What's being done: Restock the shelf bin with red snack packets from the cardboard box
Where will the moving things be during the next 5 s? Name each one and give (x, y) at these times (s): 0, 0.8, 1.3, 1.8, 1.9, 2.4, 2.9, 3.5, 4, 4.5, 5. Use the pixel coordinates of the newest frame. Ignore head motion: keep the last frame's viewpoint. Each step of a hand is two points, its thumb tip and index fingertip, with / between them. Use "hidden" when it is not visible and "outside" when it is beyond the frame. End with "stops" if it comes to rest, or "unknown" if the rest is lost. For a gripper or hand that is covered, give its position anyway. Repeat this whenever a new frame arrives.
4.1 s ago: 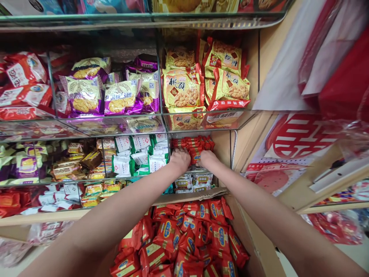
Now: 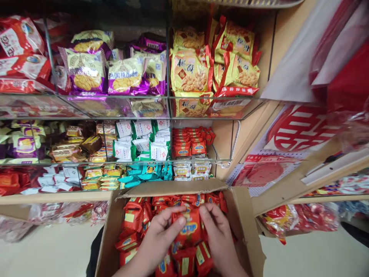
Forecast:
red snack packet: (187, 227) (194, 213) (187, 228) (188, 240) (184, 255) (176, 225) (201, 147) (197, 149) (197, 149) (199, 146) (199, 145)
left hand: (186, 219)/(188, 210) (174, 207)/(176, 195) (183, 247)/(186, 222) (176, 249)/(173, 206) (173, 252)/(174, 207) (178, 225)/(172, 211) (170, 238)/(172, 226) unknown
right hand: (203, 209)/(200, 217) (207, 198)/(204, 204) (198, 202)/(197, 211) (195, 214)/(195, 224) (185, 226)/(185, 235) (175, 243)/(175, 222) (205, 150)/(202, 143) (198, 155)/(204, 140) (196, 155)/(204, 141) (199, 155)/(205, 136) (197, 152)/(204, 142)

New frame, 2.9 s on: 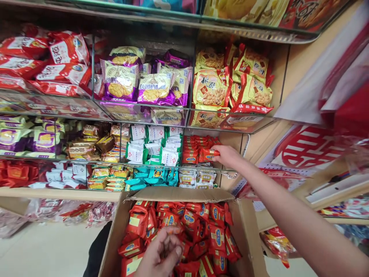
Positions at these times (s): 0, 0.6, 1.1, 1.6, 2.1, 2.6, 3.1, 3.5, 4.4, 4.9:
right hand: (214, 159)/(210, 152) (205, 164)/(211, 150) (203, 163)/(211, 150) (206, 164)/(212, 146) (205, 160)/(211, 151) (203, 155)/(207, 154) (205, 162)/(207, 156) (204, 161)/(209, 153) (206, 190)/(201, 185) (199, 224)/(197, 221)

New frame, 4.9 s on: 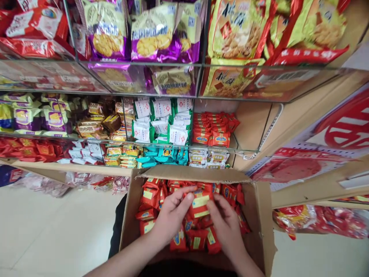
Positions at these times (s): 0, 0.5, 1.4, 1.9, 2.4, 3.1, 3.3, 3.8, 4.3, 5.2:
red snack packet: (199, 203) (207, 199) (205, 192) (204, 136) (198, 140) stops
red snack packet: hidden hidden hidden hidden hidden (190, 215) (190, 215) (191, 217) (205, 204) (198, 209)
left hand: (194, 196)/(199, 191) (192, 183)/(206, 183) (203, 198)/(195, 176) (197, 213)/(195, 203) (193, 225)/(193, 224) (181, 235)/(192, 224) (180, 236)/(194, 221) (182, 237)/(193, 225) (212, 215)/(211, 212) (200, 203)/(201, 200)
right hand: (208, 203)/(206, 199) (224, 194)/(223, 193) (211, 202)/(210, 191) (211, 136)/(204, 130) (200, 141)/(204, 137) (197, 232)/(194, 224) (203, 245)/(193, 217) (211, 231)/(196, 215) (215, 205)/(214, 199) (204, 209)/(203, 200)

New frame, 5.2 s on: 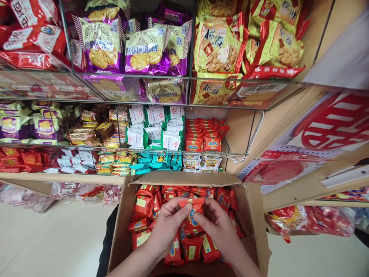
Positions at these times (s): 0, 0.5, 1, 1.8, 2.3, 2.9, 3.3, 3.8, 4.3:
red snack packet: (191, 213) (191, 230) (208, 145) (192, 145) stops
red snack packet: hidden hidden hidden hidden hidden (185, 226) (186, 228) (201, 212) (203, 207)
left hand: (193, 206)/(194, 203) (194, 218)/(192, 218) (178, 210)/(177, 212) (183, 225)/(182, 229) (184, 224)/(183, 228) (177, 240)/(186, 233) (176, 241)/(186, 233) (201, 213)/(198, 205) (189, 194)/(191, 203)
right hand: (197, 212)/(196, 204) (192, 234)/(189, 219) (215, 154)/(206, 141) (191, 150)/(196, 142) (192, 148)/(197, 142) (200, 234)/(191, 224) (197, 257)/(187, 223) (208, 206)/(208, 210) (217, 195)/(213, 204)

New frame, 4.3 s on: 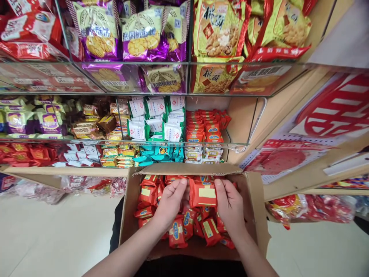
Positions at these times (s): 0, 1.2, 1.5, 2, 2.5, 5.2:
red snack packet: (204, 193) (194, 202) (195, 195) (223, 124) (213, 135) (211, 133)
left hand: (191, 182)/(192, 190) (193, 185)/(200, 185) (196, 189)/(196, 180) (192, 188)/(192, 180) (184, 199)/(185, 198) (181, 222)/(187, 215)
right hand: (217, 182)/(214, 190) (209, 187)/(206, 195) (206, 194)/(204, 186) (226, 127)/(223, 118) (211, 139)/(215, 132) (211, 138)/(215, 122)

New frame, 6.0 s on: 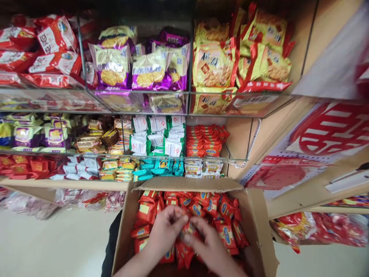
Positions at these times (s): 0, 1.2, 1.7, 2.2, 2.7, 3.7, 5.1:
red snack packet: (188, 232) (187, 211) (196, 228) (224, 149) (215, 150) (213, 148) (213, 151)
left hand: (190, 214)/(185, 217) (193, 213)/(192, 216) (198, 241)/(196, 232) (187, 220)/(188, 207) (182, 230)/(184, 228) (185, 244)/(190, 245) (181, 241)/(181, 234)
right hand: (188, 232)/(184, 221) (203, 219)/(204, 226) (202, 235)/(196, 220) (226, 150)/(228, 141) (219, 149)/(218, 144) (210, 155)/(207, 145) (196, 235)/(197, 235)

